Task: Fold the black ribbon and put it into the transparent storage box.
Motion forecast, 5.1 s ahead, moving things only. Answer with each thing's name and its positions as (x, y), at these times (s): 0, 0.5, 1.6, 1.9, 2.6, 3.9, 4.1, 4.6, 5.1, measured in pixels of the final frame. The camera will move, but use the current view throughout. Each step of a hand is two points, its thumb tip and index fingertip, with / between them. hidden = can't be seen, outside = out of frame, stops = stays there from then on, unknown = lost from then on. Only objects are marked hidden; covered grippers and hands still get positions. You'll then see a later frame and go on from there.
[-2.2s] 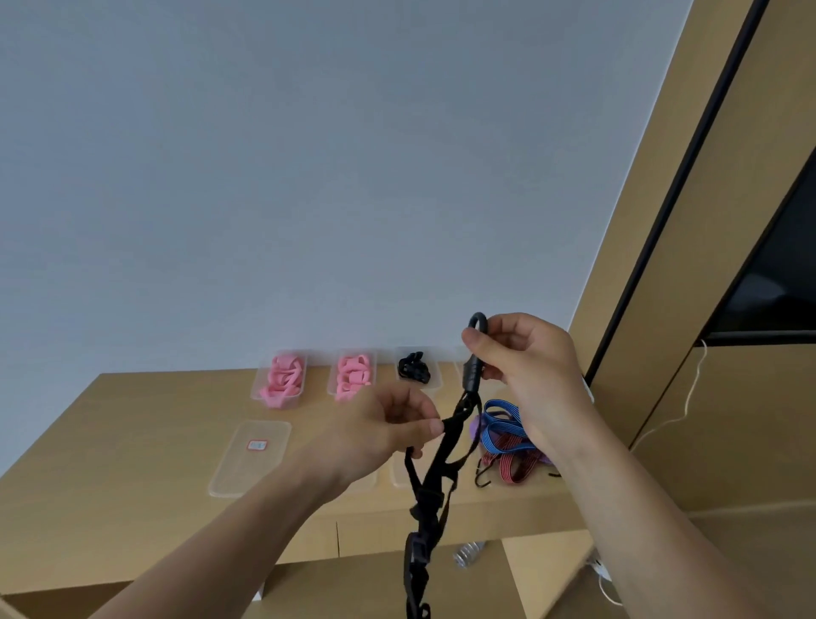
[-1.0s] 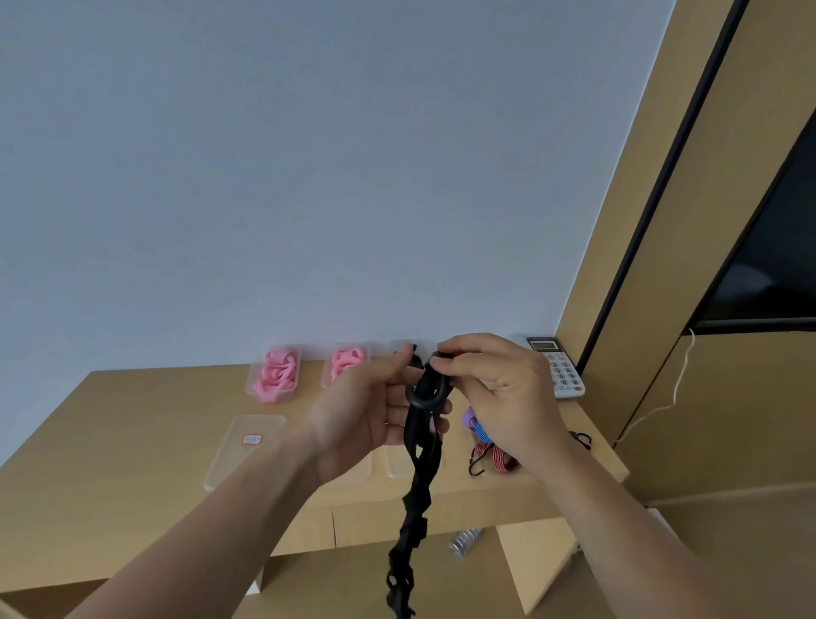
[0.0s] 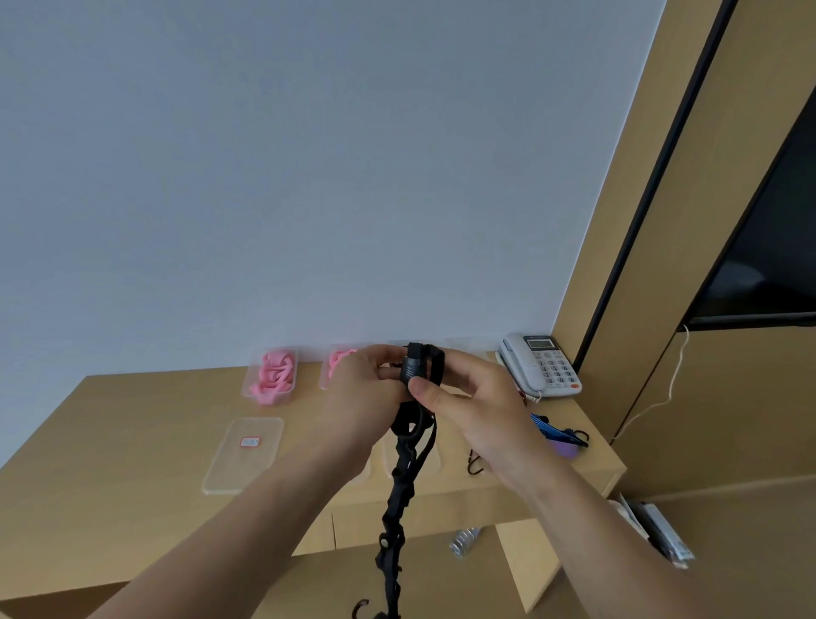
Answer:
black ribbon with hooks: (413, 421) (427, 416) (421, 446) (423, 441) (442, 414) (433, 420) (434, 407) (422, 445) (436, 413)
left hand: (404, 399)/(421, 362) (433, 393)/(449, 376) (419, 365)/(462, 397) (425, 380)/(454, 378) (449, 425)/(460, 375) (443, 377)/(470, 377) (446, 394)/(470, 378) (440, 459)/(467, 431) (457, 438)/(462, 432)
right hand: (411, 377)/(405, 356) (429, 358)/(412, 382) (462, 398)/(428, 375) (435, 412)/(418, 367) (441, 390)/(434, 371) (444, 393)/(430, 369) (443, 375)/(454, 345) (423, 403)/(415, 404) (442, 391)/(442, 365)

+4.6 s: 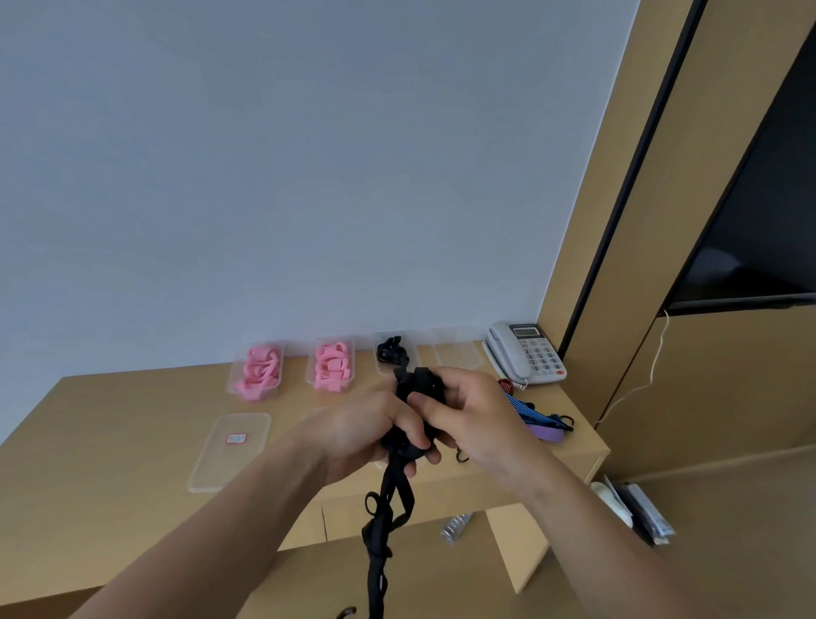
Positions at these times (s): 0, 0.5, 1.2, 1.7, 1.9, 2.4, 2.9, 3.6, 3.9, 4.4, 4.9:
black ribbon with hooks: (408, 434) (421, 403) (417, 427) (440, 406) (439, 415) (453, 392) (424, 428) (431, 414) (437, 402) (455, 389) (429, 433)
left hand: (426, 447)/(452, 419) (442, 427)/(448, 420) (411, 370)/(450, 384) (435, 390)/(452, 374) (436, 404)/(453, 380) (406, 375)/(463, 425) (420, 366)/(465, 391) (427, 407)/(432, 370) (421, 378)/(452, 385) (425, 461)/(438, 451) (419, 396)/(450, 411)
right hand: (408, 393)/(400, 394) (426, 380)/(426, 354) (449, 432)/(409, 398) (410, 419)/(458, 334) (412, 430)/(421, 381) (435, 391)/(449, 359) (443, 439)/(413, 380) (403, 449)/(419, 380) (414, 429)/(423, 382) (435, 410)/(450, 355) (470, 437)/(417, 395)

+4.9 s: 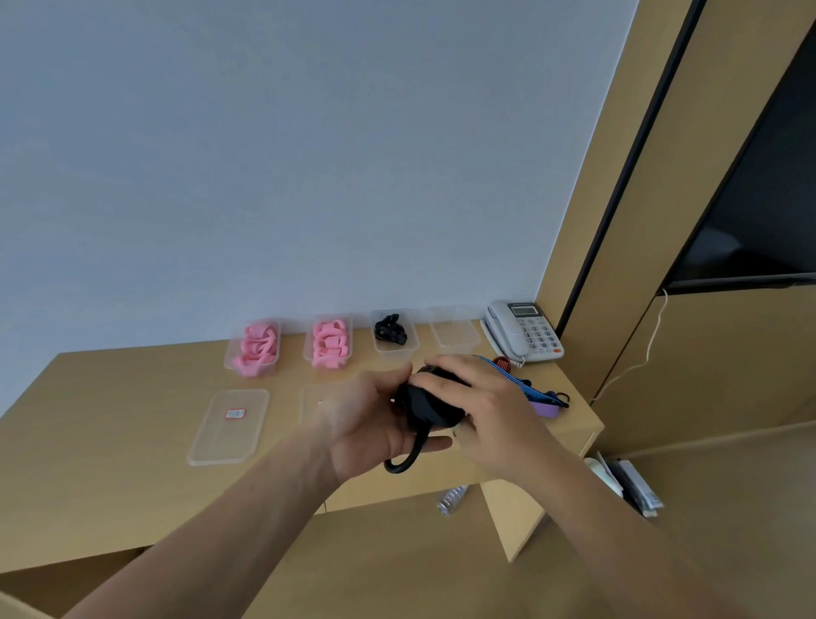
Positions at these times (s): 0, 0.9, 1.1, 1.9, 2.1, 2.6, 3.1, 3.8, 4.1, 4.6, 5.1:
black ribbon with hooks: (427, 406) (418, 426) (410, 434) (324, 413) (341, 388) (395, 334) (403, 335) (392, 342) stops
left hand: (417, 369)/(448, 385) (423, 387)/(448, 403) (414, 410)/(429, 412) (331, 418)/(324, 406) (350, 382)/(351, 381) (391, 320)/(389, 334) (389, 336)/(378, 330) (383, 345)/(380, 341) (388, 347)/(383, 318) (395, 348)/(391, 310) (390, 352)/(389, 320)
right hand: (468, 410)/(415, 368) (402, 448)/(405, 403) (393, 455)/(395, 408) (336, 426)/(335, 394) (358, 391)/(358, 375) (404, 323)/(401, 330) (395, 325)/(403, 316) (390, 345)/(390, 340) (390, 343)/(389, 339) (400, 347)/(401, 348) (404, 343)/(399, 346)

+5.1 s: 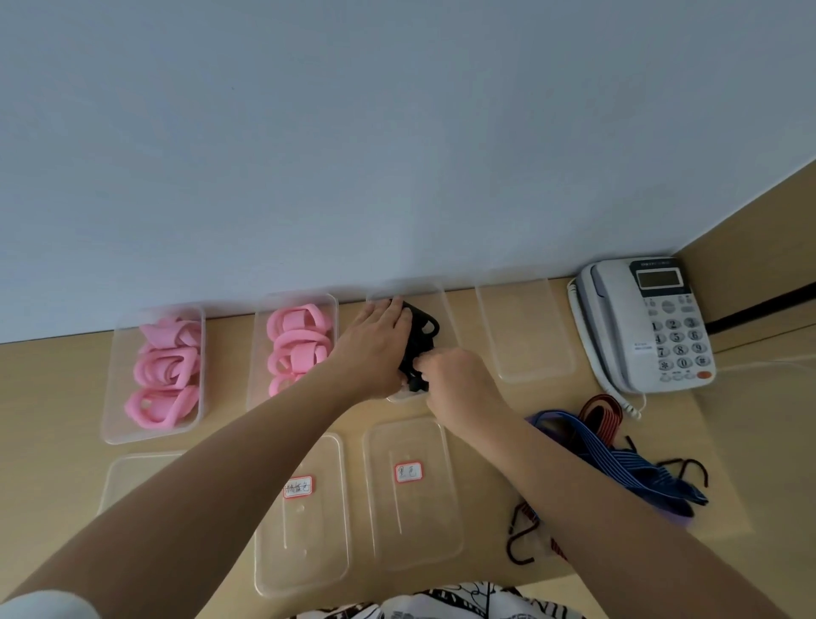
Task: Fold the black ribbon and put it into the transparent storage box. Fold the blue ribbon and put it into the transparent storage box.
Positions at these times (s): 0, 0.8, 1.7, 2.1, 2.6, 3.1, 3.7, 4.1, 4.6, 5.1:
black ribbon with hooks: (413, 366) (424, 360) (424, 381) stops
blue striped ribbon with hooks: (612, 459) (612, 459) (612, 459) (612, 459) (612, 459) (617, 479) (737, 488) outside hidden hidden
left hand: (406, 370)/(406, 301) (407, 344)/(389, 300) (395, 387)/(400, 367) (426, 471)/(430, 449) (515, 545)/(520, 521) (578, 519)/(565, 476) (669, 508)/(701, 500) outside unknown
right hand: (432, 372)/(422, 372) (427, 376)/(423, 352) (465, 403)/(460, 379) (487, 499)/(489, 469) (626, 566)/(630, 535) (660, 519)/(668, 466) (815, 492)/(806, 493) outside unknown

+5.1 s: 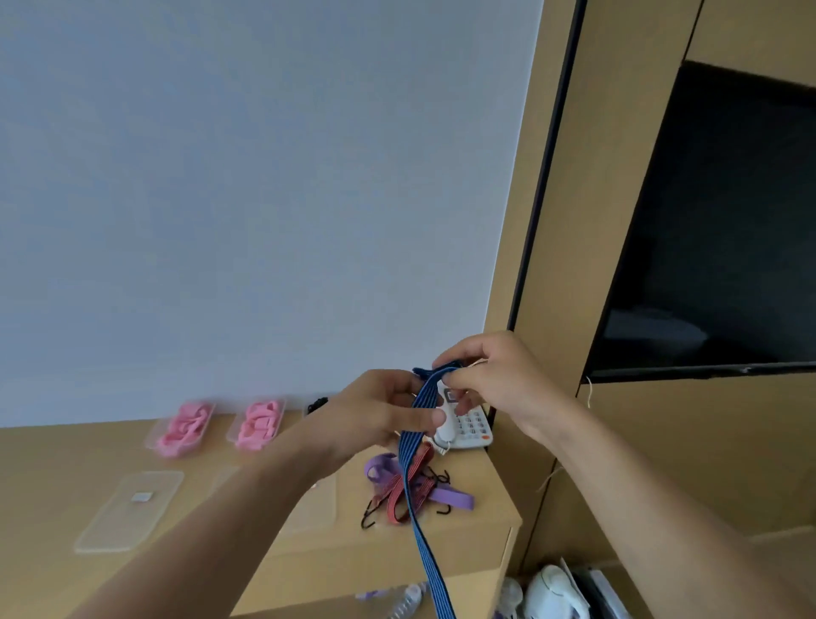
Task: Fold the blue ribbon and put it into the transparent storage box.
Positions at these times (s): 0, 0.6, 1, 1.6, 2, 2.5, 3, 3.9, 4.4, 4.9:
blue striped ribbon with hooks: (413, 428) (474, 383) (489, 395) (492, 383) (500, 387) (483, 402) (485, 393) (489, 413) stops
left hand: (445, 420)/(439, 410) (498, 343)/(510, 344) (501, 327)/(528, 353) (518, 375)/(501, 367) (503, 376)/(515, 386) (486, 382)/(510, 381) (483, 373)/(483, 348) (479, 377)/(503, 407) (482, 389)/(498, 395) (476, 392)/(497, 400)
right hand: (448, 379)/(434, 365) (520, 317)/(520, 311) (526, 328)/(523, 316) (514, 345)/(508, 336) (516, 355)/(513, 341) (508, 381)/(489, 368) (504, 375)/(497, 363) (507, 397)/(509, 374) (523, 406)/(503, 389) (506, 413)/(505, 379)

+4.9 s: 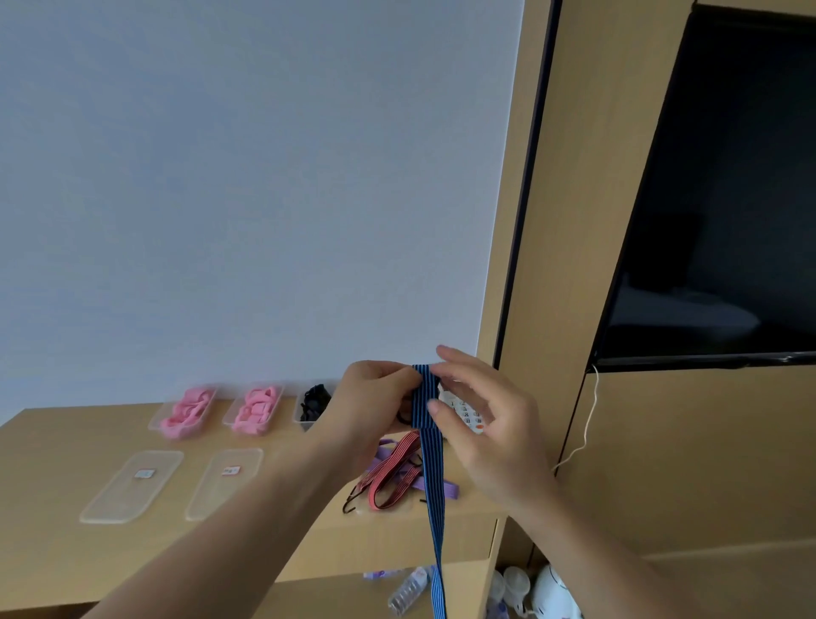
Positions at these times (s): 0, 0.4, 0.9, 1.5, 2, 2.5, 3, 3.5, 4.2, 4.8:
blue striped ribbon with hooks: (426, 406) (426, 392) (424, 410) (420, 432) (421, 408) (433, 397) (431, 421) (422, 401) (434, 401) (434, 431)
left hand: (414, 380)/(435, 388) (412, 371)/(434, 359) (417, 372)/(429, 420) (420, 398)/(434, 409) (418, 395)/(430, 386) (413, 365)/(440, 397) (424, 392)/(437, 390) (418, 396)/(415, 367) (426, 374)/(444, 401) (428, 403)/(442, 400)
right hand: (432, 402)/(430, 366) (427, 402)/(426, 375) (428, 403)/(426, 377) (443, 410)/(425, 401) (422, 419)/(419, 395) (427, 405)/(443, 379) (440, 415)/(439, 401) (424, 401)/(420, 379) (438, 399)/(444, 365) (452, 427)/(437, 409)

